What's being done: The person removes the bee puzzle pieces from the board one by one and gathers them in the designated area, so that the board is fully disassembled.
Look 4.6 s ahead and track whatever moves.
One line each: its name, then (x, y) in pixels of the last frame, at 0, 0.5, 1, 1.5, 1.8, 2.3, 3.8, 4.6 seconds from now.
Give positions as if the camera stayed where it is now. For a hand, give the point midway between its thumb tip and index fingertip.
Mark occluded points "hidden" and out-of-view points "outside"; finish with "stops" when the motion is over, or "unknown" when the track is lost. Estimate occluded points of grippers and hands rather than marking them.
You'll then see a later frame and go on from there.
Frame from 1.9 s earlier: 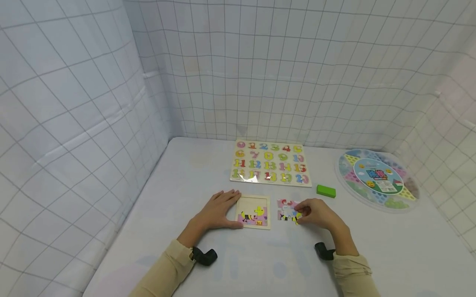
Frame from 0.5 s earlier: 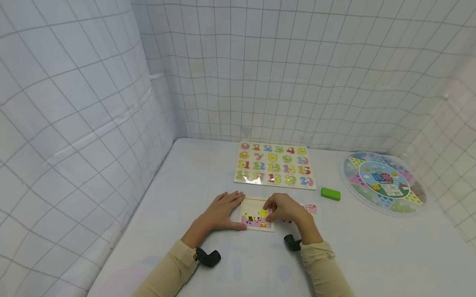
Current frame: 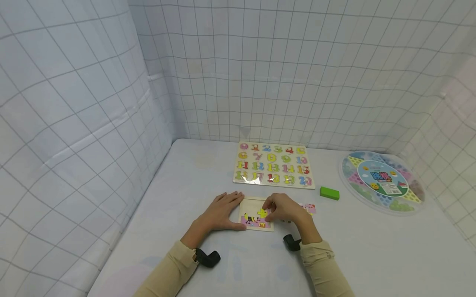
yellow bee-face jigsaw piece: (263, 213) (263, 213) (263, 212) (263, 211) (263, 211) (264, 210) (307, 219) (309, 221)
right hand: (256, 215) (256, 216) (257, 215) (258, 214) (258, 213) (259, 212) (303, 219) (305, 221)

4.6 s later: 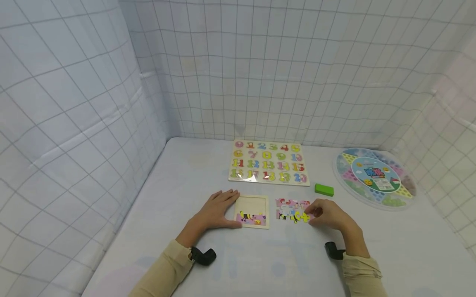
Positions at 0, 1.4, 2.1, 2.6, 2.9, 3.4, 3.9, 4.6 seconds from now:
right hand: (300, 218) (269, 217) (240, 217) (234, 218) (235, 218) (235, 218) (234, 218) (237, 214)

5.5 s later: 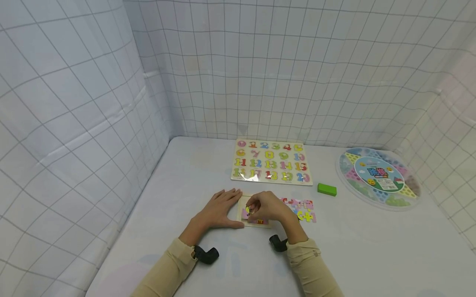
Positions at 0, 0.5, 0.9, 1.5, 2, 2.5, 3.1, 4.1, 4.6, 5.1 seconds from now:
pink corner jigsaw piece with bee tail: (246, 214) (247, 213) (253, 213) (275, 221) (283, 226) stops
right hand: (240, 214) (241, 213) (247, 214) (269, 223) (276, 227) (275, 227) (276, 226) (246, 219) stops

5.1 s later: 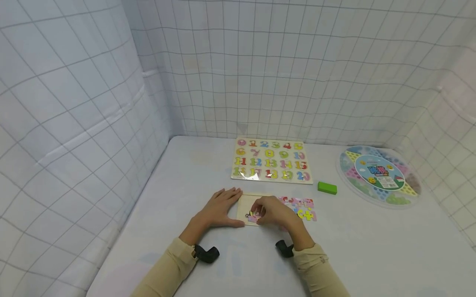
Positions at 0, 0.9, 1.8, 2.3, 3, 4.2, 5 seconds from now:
pink edge jigsaw piece with bee stripes: (253, 217) (253, 217) (253, 217) (253, 216) (261, 217) (298, 226) (297, 225)
right hand: (247, 218) (246, 219) (246, 218) (246, 219) (256, 219) (291, 228) (287, 226)

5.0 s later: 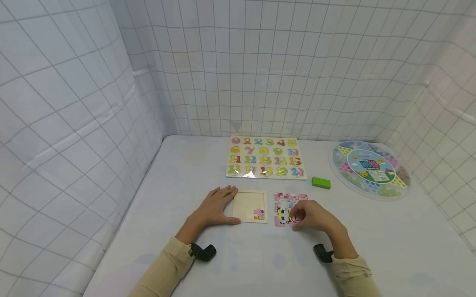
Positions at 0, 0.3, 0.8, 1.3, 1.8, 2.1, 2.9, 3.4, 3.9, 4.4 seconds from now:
right hand: (283, 222) (273, 220) (253, 215) (252, 215) (252, 215) (252, 215) (254, 213) (253, 213) (255, 213) (259, 213)

